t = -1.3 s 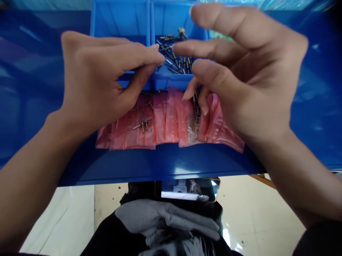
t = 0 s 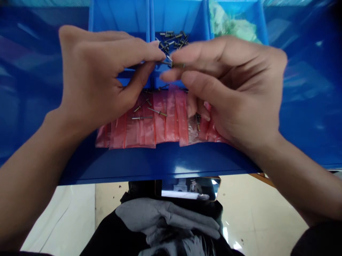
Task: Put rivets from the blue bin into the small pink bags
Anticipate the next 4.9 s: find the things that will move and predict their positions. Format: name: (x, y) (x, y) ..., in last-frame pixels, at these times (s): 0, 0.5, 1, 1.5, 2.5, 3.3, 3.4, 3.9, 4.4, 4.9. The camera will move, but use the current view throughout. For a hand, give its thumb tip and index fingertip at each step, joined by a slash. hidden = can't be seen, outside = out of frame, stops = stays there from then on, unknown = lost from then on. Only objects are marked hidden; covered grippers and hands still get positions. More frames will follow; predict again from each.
left hand: (148, 65)/(173, 56) (147, 62)/(170, 53) (150, 59)/(168, 60) (149, 62)/(170, 56) (154, 89)/(185, 67) (148, 84)/(190, 68) (147, 84)/(189, 68) (148, 86)/(195, 68) (153, 78)/(185, 71) (145, 61)/(172, 54)
right hand: (187, 77)/(175, 51) (146, 131)/(125, 107) (157, 124)/(151, 126) (159, 117)/(153, 126) (152, 121)/(146, 127) (187, 77)/(177, 41) (169, 111)/(151, 109) (157, 117)/(149, 121) unknown

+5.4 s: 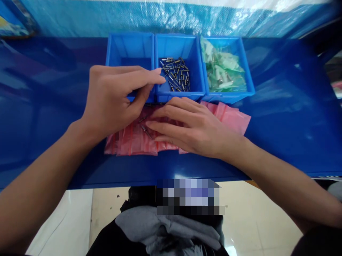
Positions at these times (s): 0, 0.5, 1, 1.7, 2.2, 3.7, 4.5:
metal rivet: (146, 130) (151, 125) (158, 118) (163, 101) hidden hidden hidden
left hand: (151, 84)/(170, 83) (153, 84)/(173, 85) (150, 86)/(175, 85) (152, 87)/(177, 84) (148, 88)/(172, 86) (155, 91)/(178, 88) (148, 59)/(165, 72)
right hand: (157, 137)/(148, 126) (153, 139)/(143, 141) (170, 113)/(157, 117) (182, 94)/(173, 97) (179, 101)/(169, 93) (157, 130)/(143, 120) unknown

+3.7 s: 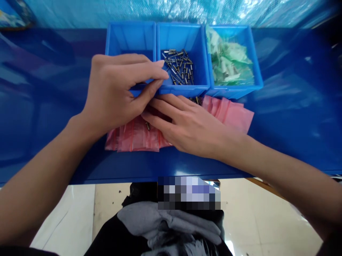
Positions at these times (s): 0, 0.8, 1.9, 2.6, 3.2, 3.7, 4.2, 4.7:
metal rivet: hidden hidden hidden hidden hidden hidden (156, 112) (201, 105)
left hand: (157, 83)/(182, 80) (150, 46)/(168, 62) (156, 76)/(176, 66) (157, 74)/(177, 70) (155, 57)/(172, 62) (153, 63)/(170, 62) (151, 63)/(170, 63) (156, 62)/(171, 64)

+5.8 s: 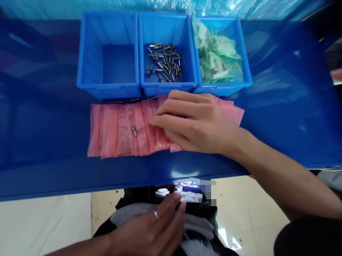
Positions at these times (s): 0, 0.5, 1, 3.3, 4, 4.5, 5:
left hand: (179, 232)/(186, 219) (165, 231)/(176, 224) (128, 213)/(143, 203) (171, 195)/(172, 164) unknown
right hand: (163, 122)/(157, 125) (164, 120)/(157, 125) (164, 118)/(156, 125) (163, 123)/(155, 125) (162, 122)/(154, 124) (160, 122)/(147, 123) (160, 118)/(156, 110)

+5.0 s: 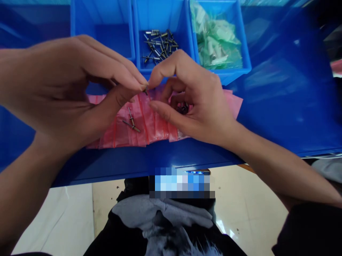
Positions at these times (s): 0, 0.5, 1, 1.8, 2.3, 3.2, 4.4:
metal rivet: (145, 91) (161, 67) hidden hidden hidden hidden hidden
metal rivet: (134, 127) (134, 127) (134, 127) (134, 127) (132, 131) (130, 136) (126, 128)
left hand: (137, 80)/(137, 87) (138, 88)/(143, 47) (138, 79)/(147, 65) (134, 78)/(147, 68) (142, 92)/(150, 51) (135, 75)/(148, 67) (133, 75)/(151, 68)
right hand: (157, 104)/(153, 95) (158, 88)/(167, 61) (171, 80)/(159, 27) (142, 137)/(131, 123) (142, 147)/(127, 130) (142, 134)/(142, 134) (154, 111)/(139, 109)

